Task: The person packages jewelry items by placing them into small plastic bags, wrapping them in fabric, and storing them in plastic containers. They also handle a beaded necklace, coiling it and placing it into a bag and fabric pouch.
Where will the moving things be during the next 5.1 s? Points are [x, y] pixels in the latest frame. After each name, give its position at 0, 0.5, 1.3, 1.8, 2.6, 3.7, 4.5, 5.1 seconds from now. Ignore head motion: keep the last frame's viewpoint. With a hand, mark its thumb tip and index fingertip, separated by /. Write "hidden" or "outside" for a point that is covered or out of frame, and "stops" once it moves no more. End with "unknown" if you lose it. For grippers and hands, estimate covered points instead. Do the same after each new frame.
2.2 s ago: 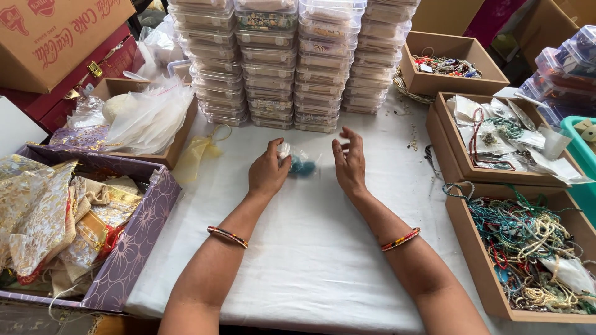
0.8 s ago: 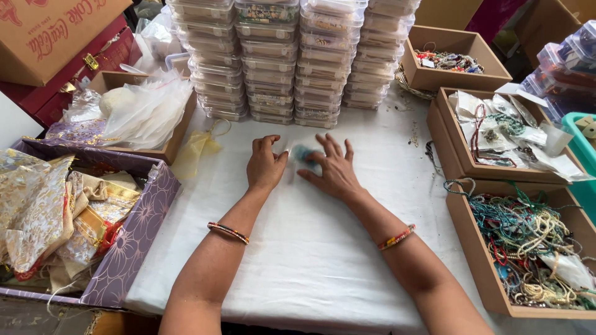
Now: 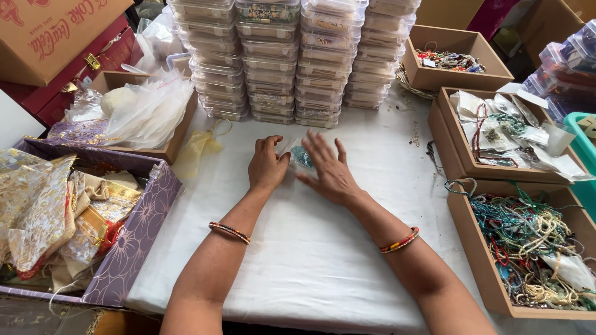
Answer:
small clear plastic bag of teal beads: [301, 155] [311, 158] [303, 166] [309, 171] [297, 157] [290, 176] [291, 182] [292, 181]
left hand: [288, 156]/[279, 140] [298, 152]/[288, 132] [285, 145]/[277, 137] [301, 165]/[290, 161] [267, 144]/[274, 142] [274, 145]/[274, 142] [71, 217]/[35, 200] [66, 223]/[34, 214]
right hand: [296, 178]/[303, 147] [319, 151]/[315, 152] [297, 176]/[308, 140] [306, 170]/[316, 140] [305, 169]/[310, 138] [288, 195]/[287, 159] [291, 198]/[290, 169] [292, 197]/[291, 169]

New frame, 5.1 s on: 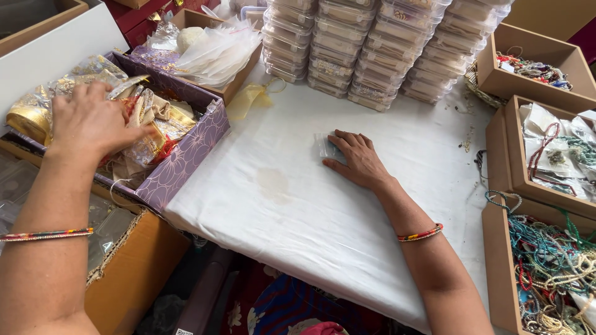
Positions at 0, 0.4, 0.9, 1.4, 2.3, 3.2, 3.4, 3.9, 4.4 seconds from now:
small clear plastic bag of teal beads: [328, 147] [329, 146] [360, 131] [366, 126] [361, 120] [339, 130] [339, 126] [337, 139] [333, 136]
small beige fabric pouch: [141, 108] [134, 92] [300, 73] [331, 110] stops
left hand: [137, 129]/[117, 116] [123, 81]/[115, 82] [289, 96]/[290, 96] [330, 130]/[326, 115] [327, 129]/[336, 116] [329, 130]/[330, 117] [330, 127]/[332, 117] [327, 123]/[328, 118] [327, 122]/[327, 117]
right hand: [324, 162]/[330, 137] [326, 161]/[332, 136] [375, 141]/[360, 134] [346, 134]/[365, 122] [361, 128]/[363, 113] [338, 133]/[345, 124] [336, 129]/[348, 114] stops

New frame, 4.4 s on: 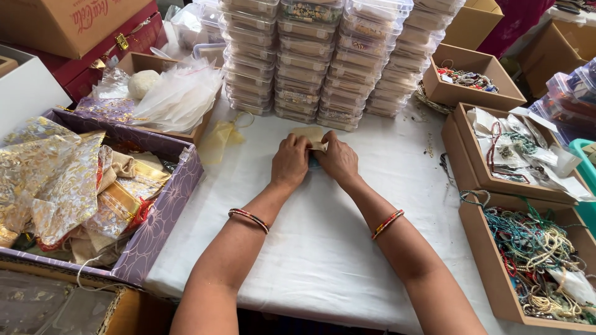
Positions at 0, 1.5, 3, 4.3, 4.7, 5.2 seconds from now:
small beige fabric pouch: [309, 139] [314, 140] [319, 150] [333, 152] [326, 152] [333, 148]
left hand: [309, 151]/[309, 146] [309, 155]/[311, 133] [315, 159]/[317, 140] [333, 166]/[335, 164] [318, 162]/[316, 149] [328, 167]/[327, 159]
right hand: [316, 153]/[327, 139] [322, 150]/[321, 145] [323, 160]/[326, 142] [345, 153]/[344, 147] [328, 171]/[332, 160] [329, 166]/[339, 154]

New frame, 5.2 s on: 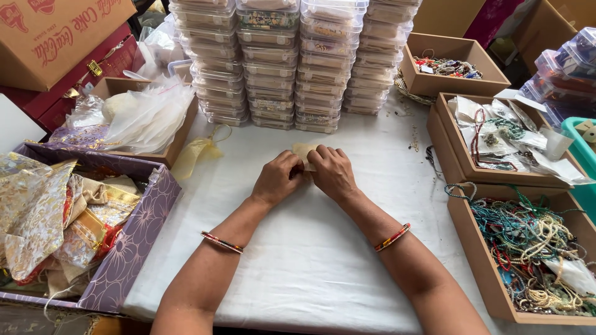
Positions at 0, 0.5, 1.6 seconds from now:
right hand: [304, 173]/[312, 159] [318, 171]/[313, 162] [299, 187]/[303, 146]

